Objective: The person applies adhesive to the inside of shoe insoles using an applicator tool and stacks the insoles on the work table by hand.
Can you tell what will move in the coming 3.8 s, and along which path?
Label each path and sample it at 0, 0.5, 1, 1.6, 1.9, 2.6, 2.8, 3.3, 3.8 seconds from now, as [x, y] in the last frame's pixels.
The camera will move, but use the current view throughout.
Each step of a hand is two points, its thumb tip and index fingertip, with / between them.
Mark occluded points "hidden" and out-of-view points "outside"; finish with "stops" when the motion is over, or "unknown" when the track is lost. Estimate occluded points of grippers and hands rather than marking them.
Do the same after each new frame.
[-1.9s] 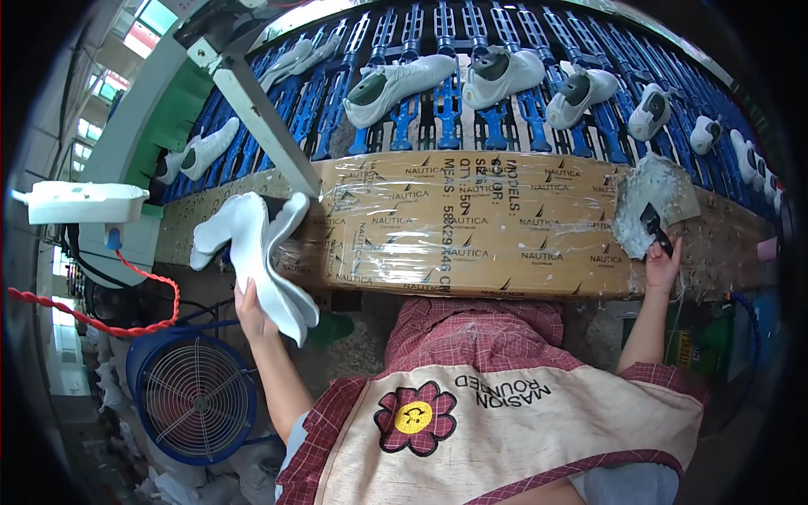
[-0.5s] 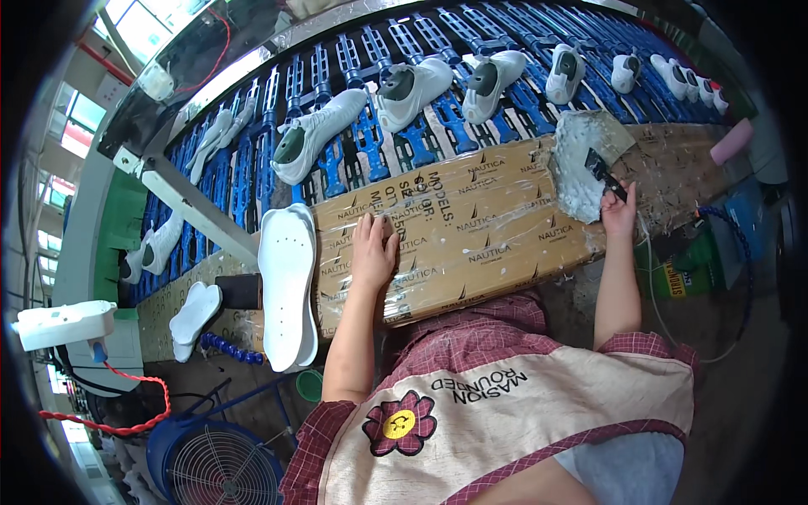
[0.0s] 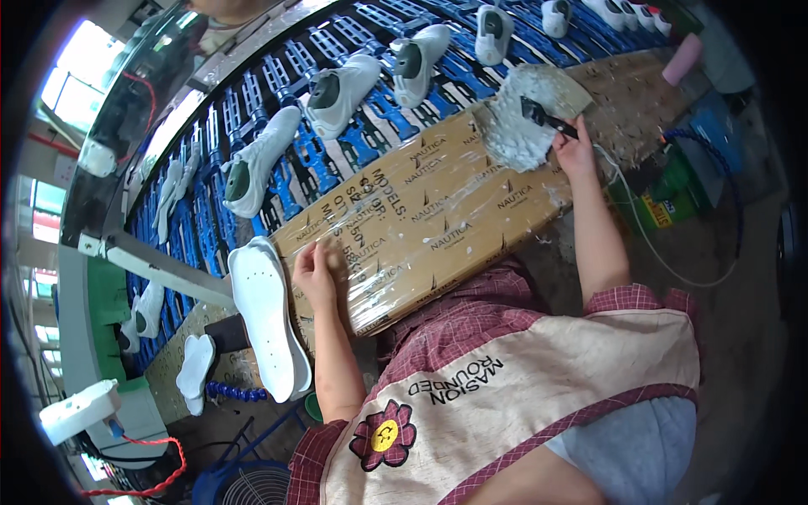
black glue applicator brush: [547, 119] [544, 130] [528, 142] [535, 157] [535, 135] [546, 130] stops
right hand: [577, 132]/[565, 134] [574, 137]/[561, 141] [561, 141]/[546, 148] [569, 157]/[553, 166] [575, 139]/[558, 146] [584, 144]/[566, 146] stops

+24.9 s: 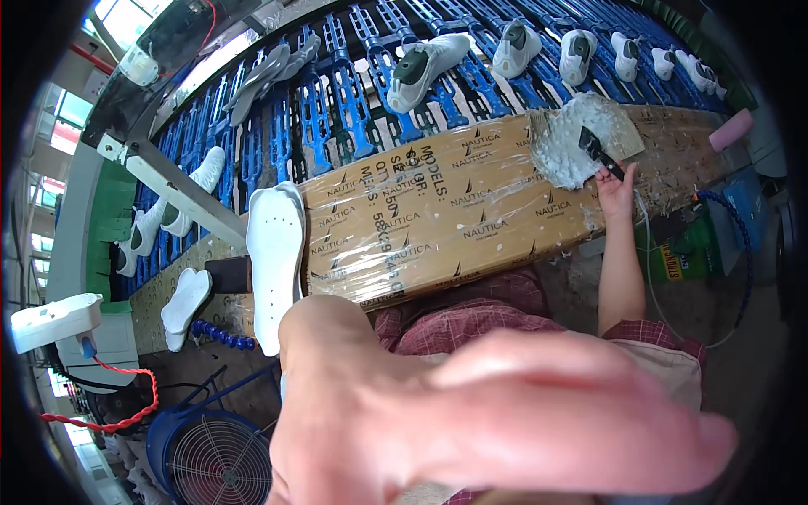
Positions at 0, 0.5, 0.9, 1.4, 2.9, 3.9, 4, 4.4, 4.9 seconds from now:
black glue applicator brush: [600, 153] [601, 154] [602, 154] [601, 155] [605, 158] [609, 160] [610, 165] [612, 158] [620, 148]
left hand: outside/[485, 418] [286, 504]/[414, 445] [274, 491]/[400, 435] [237, 387]/[383, 278] [372, 197]/[380, 198] [375, 200]/[383, 204] [376, 203]/[385, 206] [355, 188]/[364, 191] [294, 97]/[308, 103]
right hand: [632, 177]/[616, 172] [632, 176]/[616, 172] [632, 177]/[616, 172] [631, 176]/[614, 171] [633, 181]/[618, 176] [637, 184]/[621, 178] [636, 185]/[620, 178] [641, 182]/[624, 175] [650, 169]/[634, 164]

